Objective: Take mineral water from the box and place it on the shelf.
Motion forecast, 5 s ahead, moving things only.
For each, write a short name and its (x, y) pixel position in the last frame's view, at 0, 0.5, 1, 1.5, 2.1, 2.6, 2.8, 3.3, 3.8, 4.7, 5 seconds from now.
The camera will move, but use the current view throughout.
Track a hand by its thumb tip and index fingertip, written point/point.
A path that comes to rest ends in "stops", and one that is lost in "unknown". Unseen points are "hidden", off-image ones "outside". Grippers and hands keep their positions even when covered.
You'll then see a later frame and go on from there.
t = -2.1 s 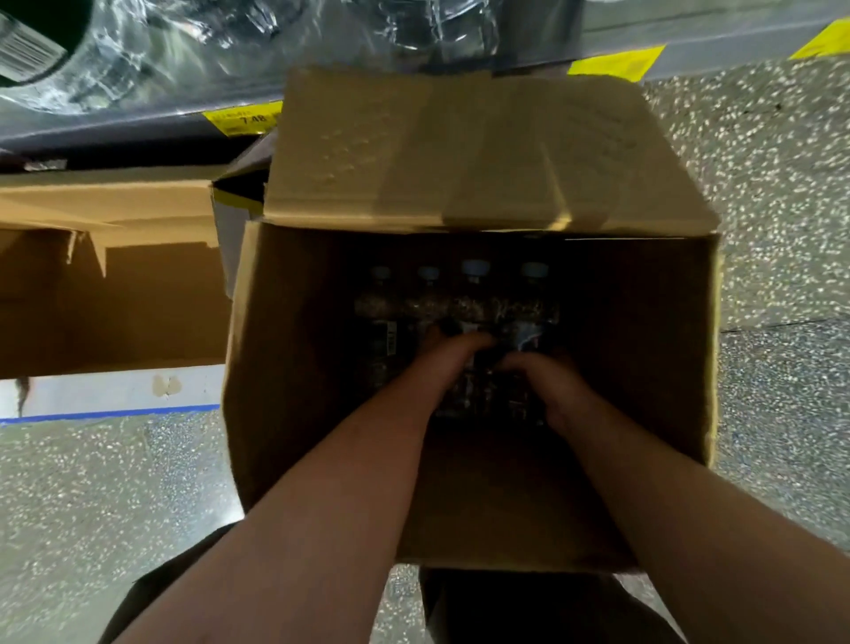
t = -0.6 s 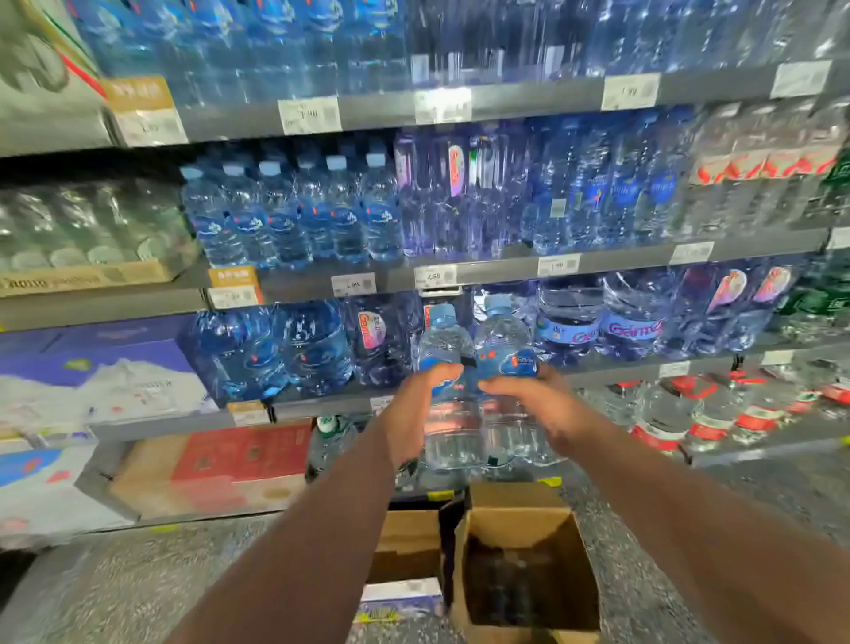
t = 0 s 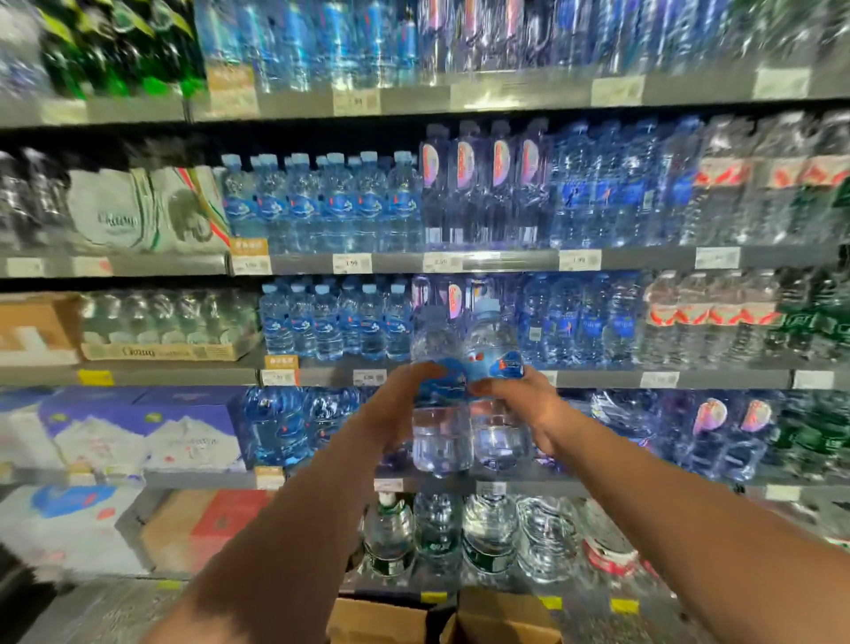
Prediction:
small water bottle with blue label: (440, 392) (386, 408) (253, 398) (286, 385) (345, 329) (365, 318) (371, 323) (378, 326) stops
small water bottle with blue label: (494, 384) (442, 390) (316, 392) (341, 384) (385, 326) (404, 319) stops
left hand: (446, 378)/(458, 380) (413, 386)/(403, 385) (274, 389)/(268, 381) (303, 371)/(295, 352) (360, 328)/(350, 315) (373, 329)/(369, 306) (379, 330)/(373, 312) (390, 331)/(375, 317) (347, 309)/(356, 314) (320, 308)/(338, 311) (322, 305)/(336, 314)
right hand: (466, 392)/(475, 379) (417, 403)/(421, 391) (278, 405)/(309, 390) (314, 398)/(341, 378) (359, 337)/(383, 329) (383, 334)/(405, 321) (388, 336)/(404, 322) (391, 336)/(415, 329) (401, 327)/(403, 327) (358, 308)/(364, 313) (359, 313)/(364, 318)

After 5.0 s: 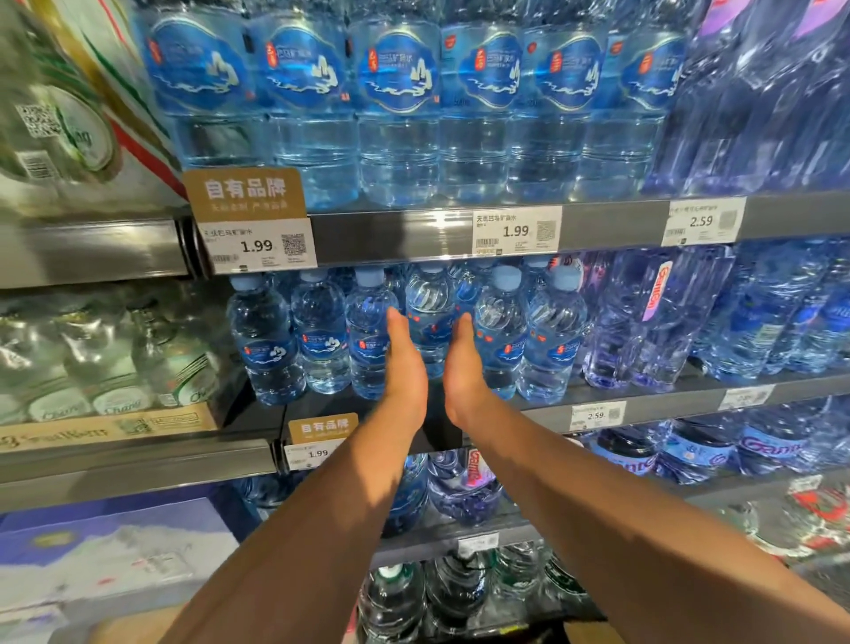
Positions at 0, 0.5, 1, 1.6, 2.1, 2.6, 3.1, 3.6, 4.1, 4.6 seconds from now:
left hand: (394, 309)/(404, 315) (402, 317)/(417, 324) (335, 347)/(365, 348) (336, 346)/(353, 346) (434, 329)/(448, 326) (473, 327)/(479, 322) (467, 348)/(482, 349) (543, 346)/(545, 350) (539, 333)/(537, 341) (536, 340)/(539, 346)
right hand: (463, 316)/(453, 317) (460, 325)/(447, 327) (446, 341)/(414, 351) (413, 339)/(388, 342) (572, 353)/(536, 356) (541, 349)/(521, 349) (591, 373)/(551, 370) (595, 363)/(560, 361) (598, 348)/(566, 348) (592, 347)/(562, 346)

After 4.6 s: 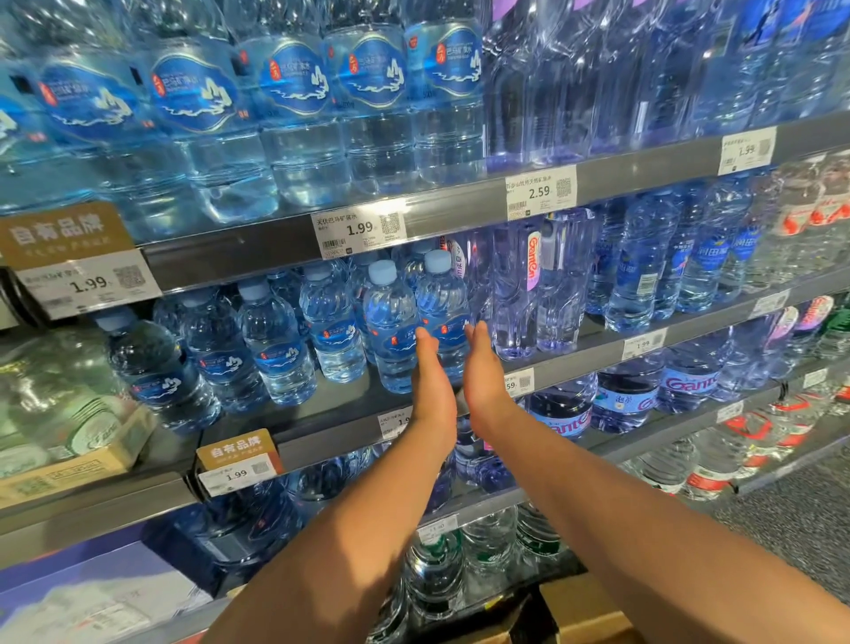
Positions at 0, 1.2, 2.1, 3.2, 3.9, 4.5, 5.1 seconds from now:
left hand: (422, 327)/(438, 331) (570, 585)/(542, 563) outside outside outside outside outside
right hand: (476, 325)/(458, 327) (624, 570)/(621, 544) outside outside outside outside outside

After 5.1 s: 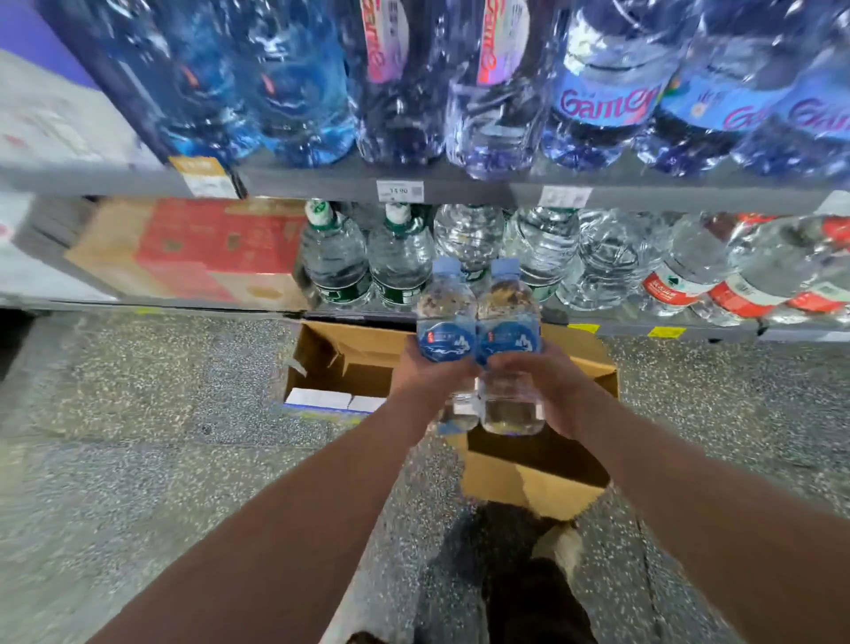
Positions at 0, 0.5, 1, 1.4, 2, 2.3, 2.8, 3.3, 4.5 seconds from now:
small water bottle with blue label: (448, 345) outside hidden hidden outside outside outside outside outside
small water bottle with blue label: (510, 347) outside hidden hidden outside outside outside outside outside
left hand: (495, 364)/(443, 343) outside unknown
right hand: (478, 368)/(490, 345) outside/(338, 3) unknown

